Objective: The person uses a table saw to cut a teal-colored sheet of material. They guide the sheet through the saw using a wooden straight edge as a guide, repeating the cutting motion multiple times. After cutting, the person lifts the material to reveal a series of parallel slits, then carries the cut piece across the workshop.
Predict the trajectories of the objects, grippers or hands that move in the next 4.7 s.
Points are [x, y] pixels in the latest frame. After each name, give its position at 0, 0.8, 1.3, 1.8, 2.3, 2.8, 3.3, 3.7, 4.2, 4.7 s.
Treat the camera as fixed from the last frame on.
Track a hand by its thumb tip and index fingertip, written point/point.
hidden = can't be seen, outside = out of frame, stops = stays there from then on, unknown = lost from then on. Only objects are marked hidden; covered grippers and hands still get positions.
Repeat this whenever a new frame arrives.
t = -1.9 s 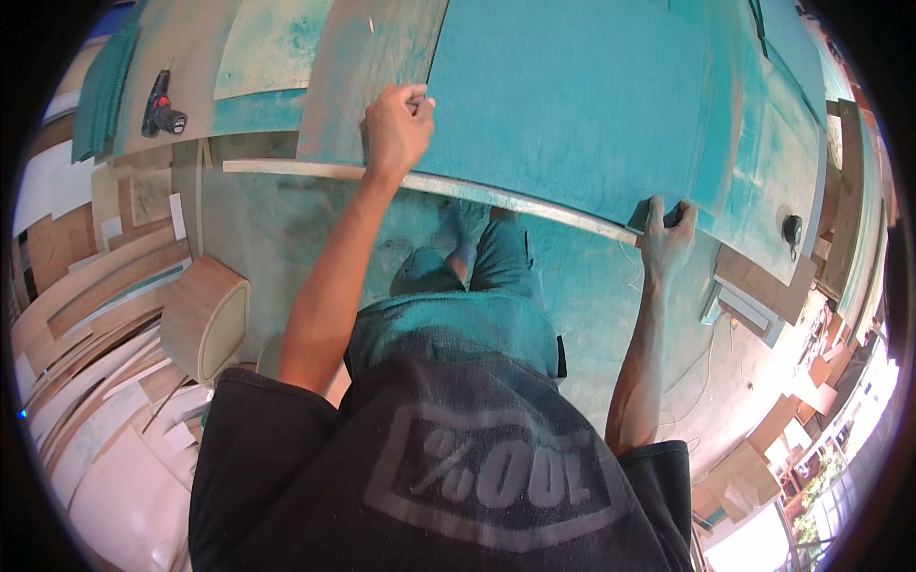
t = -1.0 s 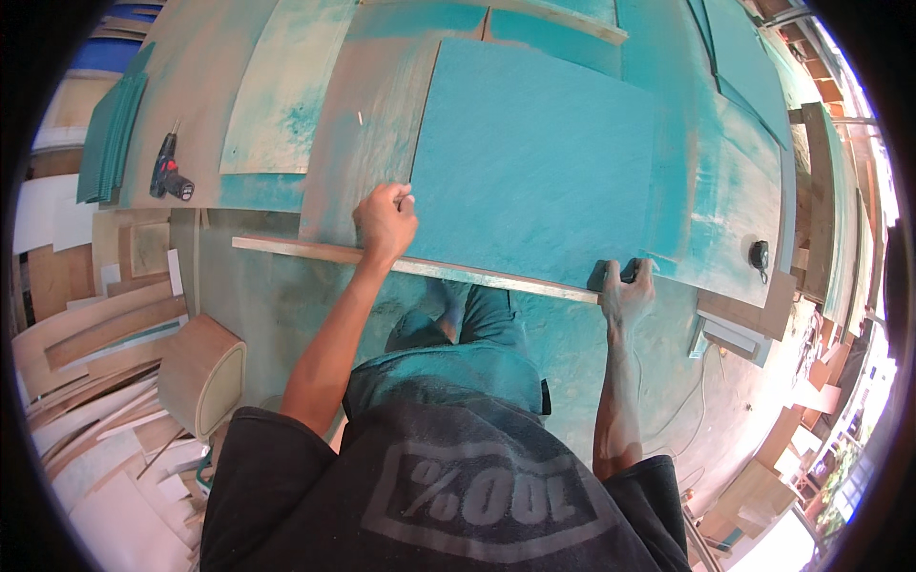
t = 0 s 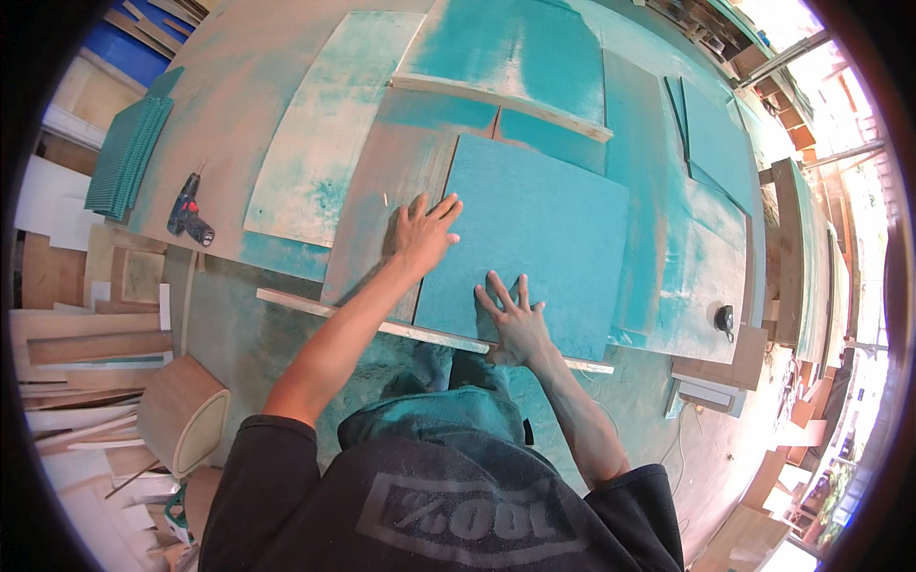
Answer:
teal square sheet: [527, 240] [542, 167] [548, 114] [549, 66] [548, 97] [532, 213] [526, 253] stops
wooden saw sled with straight-edge fences: [406, 183] [436, 102] [453, 59] [453, 28] [454, 48] [417, 150] [405, 192] [393, 225] stops
left hand: [452, 237]/[457, 202] [472, 150]/[475, 124] [484, 101]/[485, 82] [495, 50]/[492, 38] [487, 82]/[485, 66] [458, 205]/[457, 175] [446, 244]/[445, 212] [438, 273]/[423, 262] stops
right hand: [497, 354]/[479, 287] [518, 261]/[510, 200] [527, 198]/[524, 147] [529, 124]/[534, 90] [525, 173]/[525, 130] [497, 322]/[497, 269] [484, 361]/[489, 313] [592, 327]/[610, 330] stops

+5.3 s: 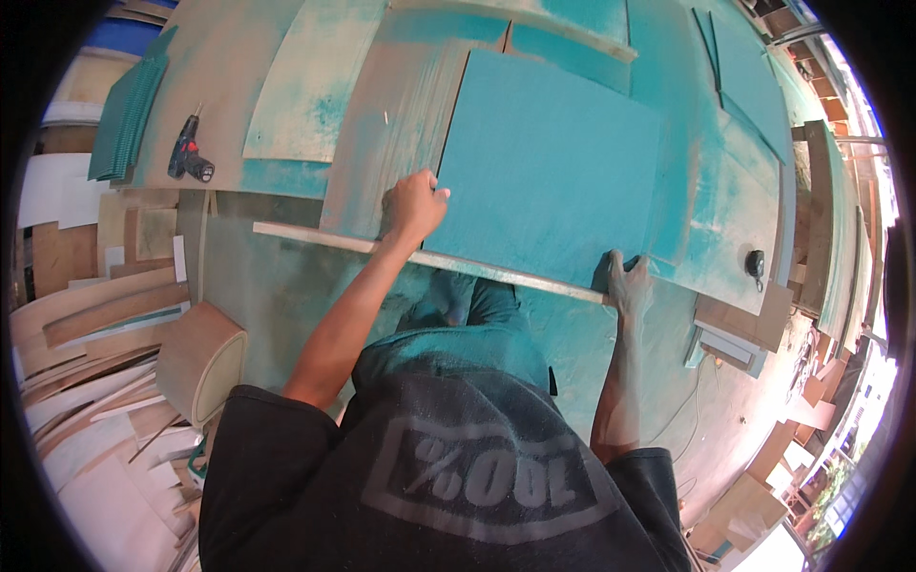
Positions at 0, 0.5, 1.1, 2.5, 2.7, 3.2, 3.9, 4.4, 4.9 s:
teal square sheet: [547, 166] [550, 161] [562, 87] outside outside [560, 89] [552, 166] stops
wooden saw sled with straight-edge fences: [395, 129] [408, 94] [437, 13] outside outside [434, 25] [405, 109] [396, 131] [396, 131]
left hand: [446, 190]/[432, 184] [457, 168]/[469, 120] [476, 86]/[482, 46] outside outside unknown
right hand: [612, 252]/[635, 263] [518, 282]/[504, 216] [534, 191]/[523, 124] [560, 38]/[549, 3] [551, 42]/[548, 13] [531, 200]/[524, 148] [605, 250]/[636, 246] [624, 248]/[647, 252] [626, 253]/[645, 262]

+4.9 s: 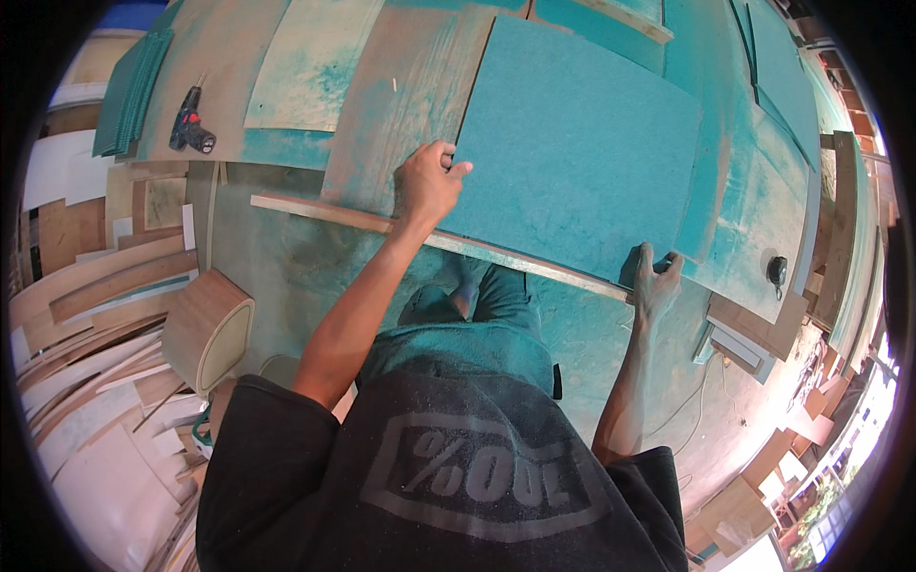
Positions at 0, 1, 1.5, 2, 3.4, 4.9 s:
teal square sheet: [572, 147] [570, 151] [578, 146] [584, 95] outside [573, 150]
wooden saw sled with straight-edge fences: [404, 100] [404, 100] [419, 70] [435, 17] outside [401, 96]
left hand: [467, 166]/[450, 150] [456, 174]/[445, 164] [456, 175]/[472, 110] [472, 125]/[485, 64] outside [473, 164]/[453, 138]
right hand: [647, 245]/[665, 256] [643, 249]/[664, 258] [528, 266]/[526, 202] [543, 211]/[541, 146] [579, 17]/outside [644, 247]/[666, 251]

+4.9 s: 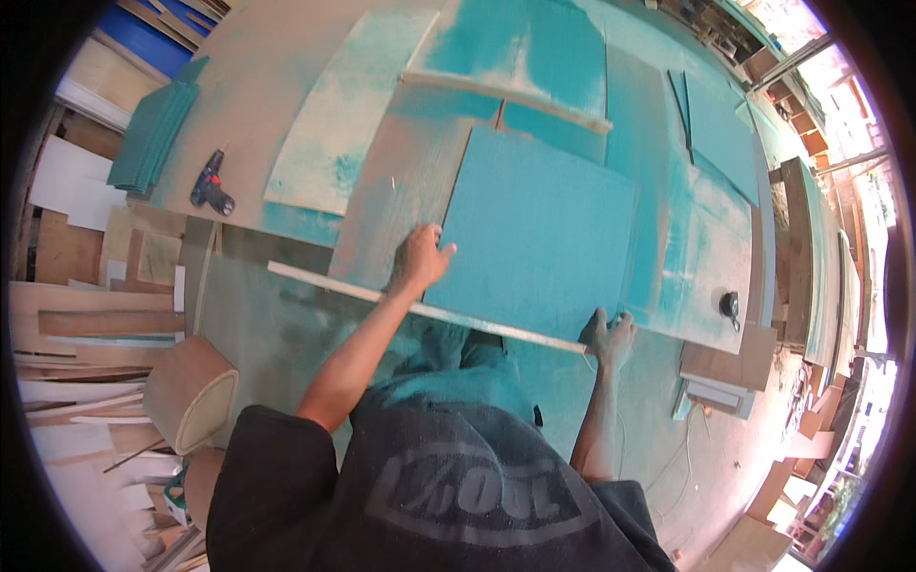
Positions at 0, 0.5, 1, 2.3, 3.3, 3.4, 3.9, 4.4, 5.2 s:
teal square sheet: [535, 233] [537, 230] [537, 233] [539, 232] [542, 233] [541, 234] [541, 228] [549, 184] [562, 86]
wooden saw sled with straight-edge fences: [409, 180] [409, 180] [409, 180] [409, 180] [409, 180] [409, 180] [413, 148] [433, 104] [466, 30]
left hand: [455, 248]/[438, 227] [458, 238]/[444, 227] [456, 246]/[443, 234] [451, 237]/[444, 232] [448, 245]/[444, 243] [450, 246]/[445, 233] [461, 212]/[469, 171] [473, 168]/[481, 132] [501, 70]/[506, 51]
right hand: [601, 308]/[622, 310] [609, 307]/[622, 309] [613, 311]/[622, 318] [612, 312]/[624, 315] [606, 313]/[619, 317] [596, 310]/[623, 306] [509, 339]/[496, 275] [522, 289]/[509, 227] [554, 151]/[535, 108]

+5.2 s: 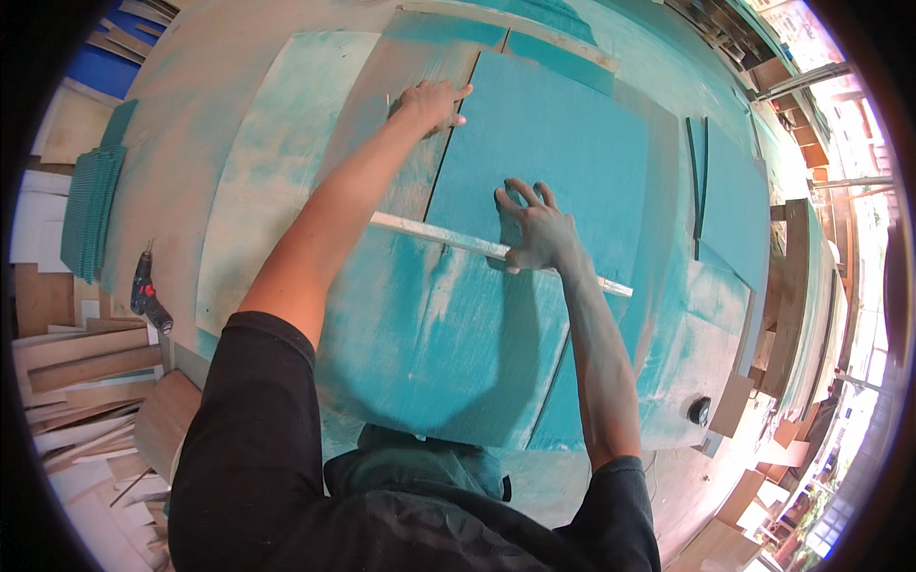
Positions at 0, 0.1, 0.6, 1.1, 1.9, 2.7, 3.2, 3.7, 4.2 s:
teal square sheet: [544, 154] [546, 130] [552, 101] [537, 201] [488, 375] [494, 362] [493, 367] [492, 367] [496, 379]
wooden saw sled with straight-edge fences: [406, 77] [412, 60] [426, 34] [393, 119] [338, 308] [334, 340] [334, 340] [334, 340] [343, 315]
left hand: [463, 121]/[472, 88] [468, 99]/[476, 68] [467, 70]/[477, 43] [440, 173]/[451, 132] [396, 346]/[403, 303] [407, 367]/[391, 359] [408, 372]/[392, 367] [404, 375]/[390, 367] [400, 379]/[412, 323]
right hand: [521, 262]/[503, 193] [526, 235]/[508, 168] [517, 202]/[510, 144] [490, 331]/[481, 273] [444, 473]/[438, 434] [567, 427]/[573, 433] [568, 434]/[571, 445] [565, 433]/[571, 440] [452, 464]/[444, 418]

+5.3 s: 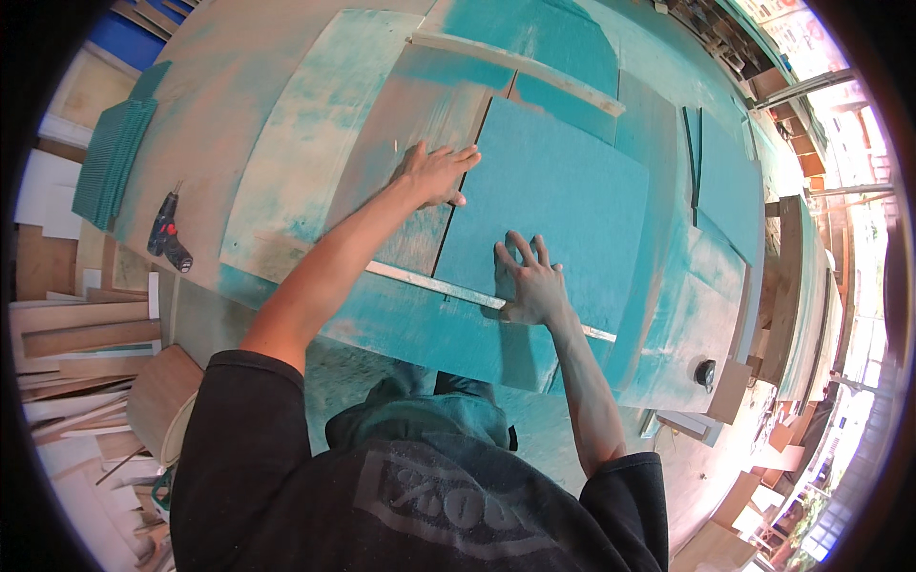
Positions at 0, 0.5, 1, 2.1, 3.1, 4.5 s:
teal square sheet: [547, 203] [558, 142] [566, 79] [526, 290] [516, 303] [524, 305]
wooden saw sled with straight-edge fences: [415, 132] [437, 78] [457, 30] [387, 216] [369, 262] [369, 262]
left hand: [457, 203]/[476, 156] [479, 139]/[495, 101] [493, 73]/[502, 44] [428, 285]/[442, 236] [428, 300]/[419, 300] [432, 299]/[425, 297]
right hand: [510, 315]/[501, 246] [534, 241]/[520, 176] [546, 156]/[534, 103] unknown

